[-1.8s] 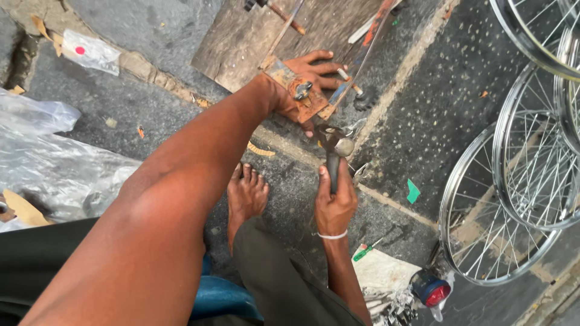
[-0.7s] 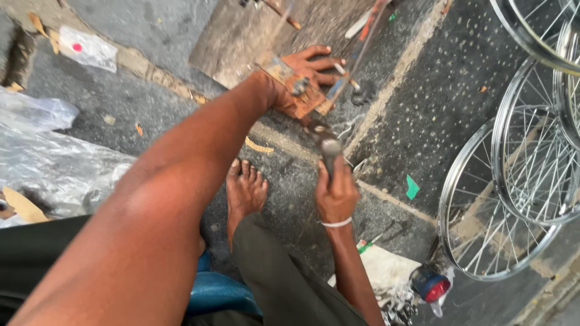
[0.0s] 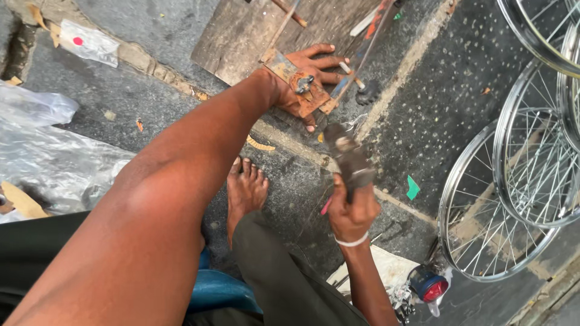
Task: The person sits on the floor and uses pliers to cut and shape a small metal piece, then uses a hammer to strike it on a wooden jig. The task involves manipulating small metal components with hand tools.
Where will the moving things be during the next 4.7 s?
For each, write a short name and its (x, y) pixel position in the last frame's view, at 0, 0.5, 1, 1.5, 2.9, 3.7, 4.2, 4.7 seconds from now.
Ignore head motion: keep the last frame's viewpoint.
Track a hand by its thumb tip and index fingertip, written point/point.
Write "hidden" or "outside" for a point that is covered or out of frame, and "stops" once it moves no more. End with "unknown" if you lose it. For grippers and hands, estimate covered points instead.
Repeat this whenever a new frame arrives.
steel hammer: (350, 174) (332, 158) (350, 152) (395, 170) (366, 162) (363, 162) (366, 159) (343, 190)
pink-handled pliers: (326, 206) (326, 206) (326, 206) (326, 206) (326, 206) (326, 206) (326, 206) (344, 201)
left hand: (307, 132)/(326, 100) (306, 131)/(324, 107) (307, 134)/(333, 108) (321, 112)/(335, 98) (291, 139)/(332, 110) (301, 121)/(339, 109) (297, 123)/(335, 103) (304, 137)/(347, 128)
right hand: (337, 170)/(350, 162) (330, 171)/(346, 154) (332, 168)/(348, 153) (349, 175)/(362, 164) (350, 174)/(375, 159) (346, 175)/(361, 157) (356, 174)/(374, 156) (318, 200)/(329, 185)

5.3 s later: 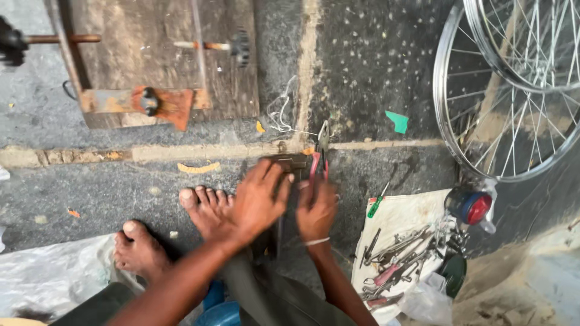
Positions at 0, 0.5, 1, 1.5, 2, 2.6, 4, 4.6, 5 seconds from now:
steel hammer: (282, 197) (282, 197) (300, 208) (302, 203) (286, 204) (260, 182) (258, 184) (243, 182) (253, 196)
pink-handled pliers: (320, 158) (270, 181) (270, 166) (261, 160) (265, 162) (261, 164) (265, 167) stops
left hand: (286, 180)/(282, 171) (294, 197)/(292, 193) (272, 196)/(282, 170) (270, 190)/(276, 173) (277, 187)/(280, 174) (285, 165)/(285, 180) (276, 162)/(287, 178) (279, 161)/(288, 175) (279, 158)/(285, 175)
right hand: (299, 187)/(308, 180) (294, 210)/(311, 187) (284, 232)/(289, 226) (303, 232)/(304, 229) (299, 231)/(300, 230) (308, 198)/(315, 196) (317, 197)/(321, 190) (309, 185)/(324, 162) (316, 183)/(332, 165)

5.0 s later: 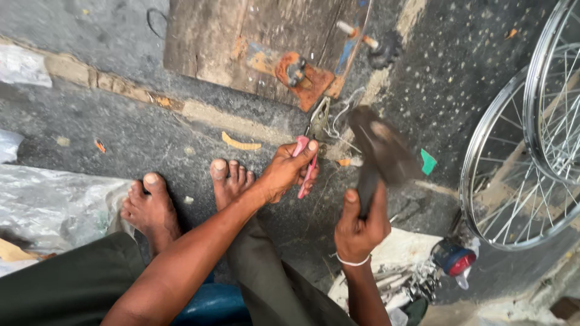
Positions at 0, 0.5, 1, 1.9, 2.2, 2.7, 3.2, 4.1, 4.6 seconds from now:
steel hammer: (372, 172) (373, 155) (384, 151) (373, 156) (353, 138) (379, 165) (386, 156) (329, 165) (333, 145)
pink-handled pliers: (311, 145) (311, 143) (311, 143) (309, 146) (308, 146) (313, 140) (317, 177) (307, 176) (307, 176)
left hand: (313, 143)/(310, 162) (314, 141)/(312, 160) (317, 141)/(314, 161) (315, 142)/(314, 159) (318, 140)/(316, 161) (318, 139)/(315, 159) (322, 178)/(328, 195) (304, 73)/(330, 60) (301, 77)/(344, 54)
right hand: (350, 180)/(370, 168) (356, 174)/(381, 160) (365, 170)/(386, 154) (361, 180)/(383, 163) (356, 169)/(374, 152) (364, 170)/(379, 157) (369, 175)/(367, 169) (332, 173)/(350, 167) (331, 168)/(350, 165)

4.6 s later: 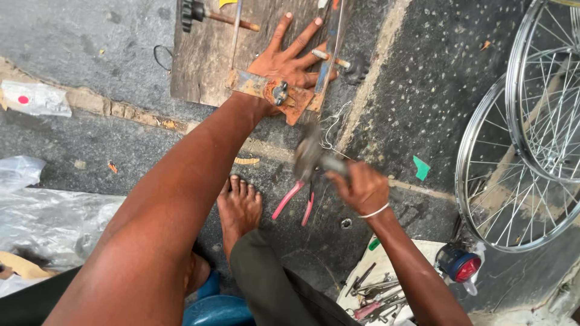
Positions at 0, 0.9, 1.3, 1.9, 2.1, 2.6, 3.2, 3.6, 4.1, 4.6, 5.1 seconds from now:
steel hammer: (326, 161) (332, 157) (335, 149) (333, 158) (328, 159) (323, 159) (339, 159) (334, 144) (341, 168) (353, 156) (352, 165)
left hand: (293, 101)/(330, 79) (315, 126)/(332, 78) (314, 125)/(333, 76) (283, 110)/(321, 91) (301, 133)/(316, 98) (313, 117)/(311, 98) (310, 121)/(323, 87) (306, 119)/(318, 93) (278, 126)/(314, 100) (279, 126)/(319, 99) (282, 126)/(313, 99)
right hand: (325, 183)/(343, 179) (322, 168)/(320, 178) (324, 160)/(323, 174) (321, 170)/(320, 180) (319, 172)/(318, 178) (316, 167)/(317, 178) (323, 161)/(324, 164) (321, 162)/(319, 171) (329, 172)/(334, 183) (345, 165)/(353, 178) (347, 169)/(347, 177)

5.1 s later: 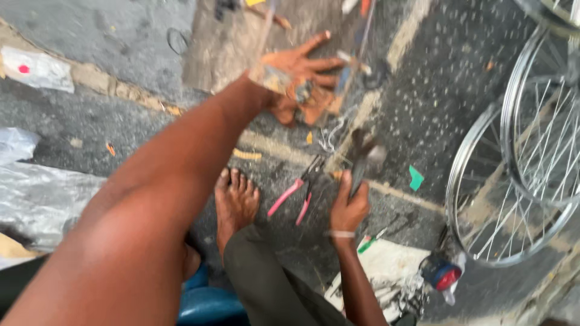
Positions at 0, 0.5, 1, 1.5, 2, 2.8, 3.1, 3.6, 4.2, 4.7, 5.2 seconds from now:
steel hammer: (361, 168) (395, 172) (395, 172) (395, 172) (395, 172) (395, 172) (388, 170) (344, 146) (381, 136) (374, 142) (356, 144)
pink-handled pliers: (303, 187) (303, 187) (307, 188) (338, 152) (334, 162) (328, 184) stops
left hand: (291, 123)/(324, 98) (281, 128)/(327, 94) (268, 123)/(311, 93) (277, 128)/(324, 96) (277, 125)/(323, 93) (283, 128)/(336, 85) (290, 115)/(338, 90) (293, 101)/(339, 89) (291, 107)/(327, 90) (287, 112)/(330, 88) (292, 112)/(334, 89)
right hand: (353, 171)/(352, 179) (309, 199)/(319, 191) (296, 214)/(294, 202) (321, 179)/(325, 148) (311, 184)/(312, 167) (344, 170)/(356, 166) (362, 168)/(360, 175) (335, 169)/(343, 158) (353, 161)/(362, 148) (351, 165)/(367, 155) (349, 166)/(363, 151)

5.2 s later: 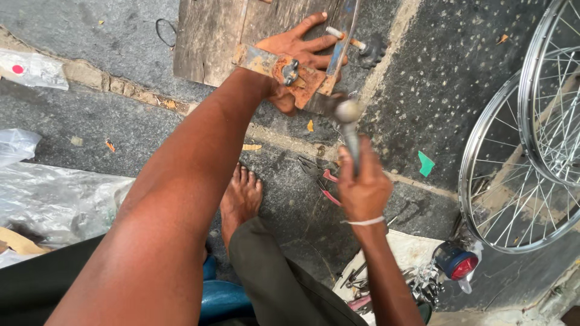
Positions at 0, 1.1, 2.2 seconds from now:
steel hammer: (349, 134) (372, 143) (353, 137)
left hand: (287, 104)/(330, 78) (290, 88)/(318, 79) (290, 120)/(321, 80)
right hand: (347, 157)/(361, 141) (357, 162)/(357, 157) (338, 154)/(366, 135)

